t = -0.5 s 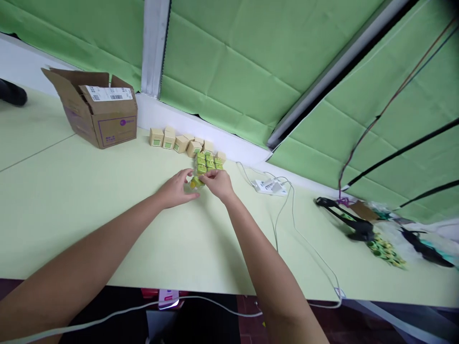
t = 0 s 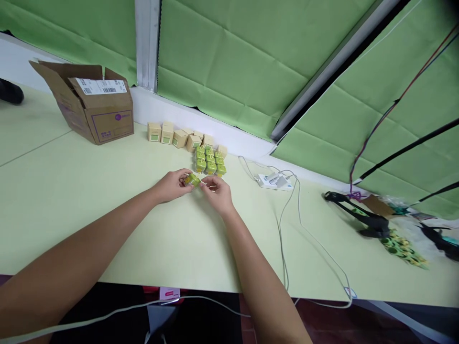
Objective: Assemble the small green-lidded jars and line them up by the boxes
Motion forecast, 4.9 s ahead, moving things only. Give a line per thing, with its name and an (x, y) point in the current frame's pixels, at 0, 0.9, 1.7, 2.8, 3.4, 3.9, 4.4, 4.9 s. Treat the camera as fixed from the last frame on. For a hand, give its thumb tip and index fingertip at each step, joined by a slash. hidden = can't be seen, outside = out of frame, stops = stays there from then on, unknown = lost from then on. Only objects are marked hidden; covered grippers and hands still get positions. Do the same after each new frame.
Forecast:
small green-lidded jar: (193, 180) (194, 181) (193, 179) (195, 180) (221, 222) (209, 197) (194, 178) (197, 180)
left hand: (195, 188)/(194, 177) (196, 188)/(194, 178) (197, 187)/(194, 178) (196, 190)/(197, 175) (211, 228)/(225, 210) (204, 204)/(210, 189) (191, 187)/(194, 172) (193, 190)/(198, 177)
right hand: (201, 184)/(201, 182) (209, 179)/(213, 172) (208, 179)/(215, 168) (214, 179)/(213, 176) (214, 179)/(211, 179) (216, 173)/(218, 186) (231, 171)/(230, 172) (206, 178)/(206, 181)

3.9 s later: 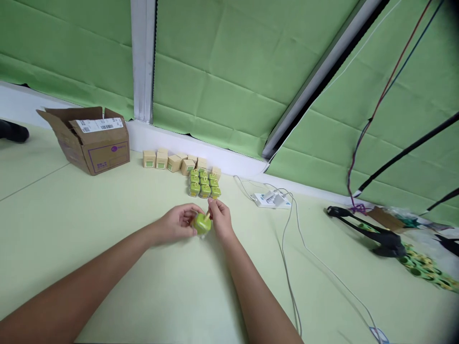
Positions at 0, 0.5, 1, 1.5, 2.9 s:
small green-lidded jar: (202, 225) (187, 204) (190, 207) (195, 208) (194, 216)
left hand: (197, 234)/(203, 217) (185, 214)/(187, 198) (186, 218)/(192, 203) (190, 214)/(193, 193) (195, 225)/(201, 208)
right hand: (209, 198)/(212, 212) (223, 196)/(223, 196) (199, 204)/(199, 207) (201, 202)/(202, 206) (162, 321)/(159, 309)

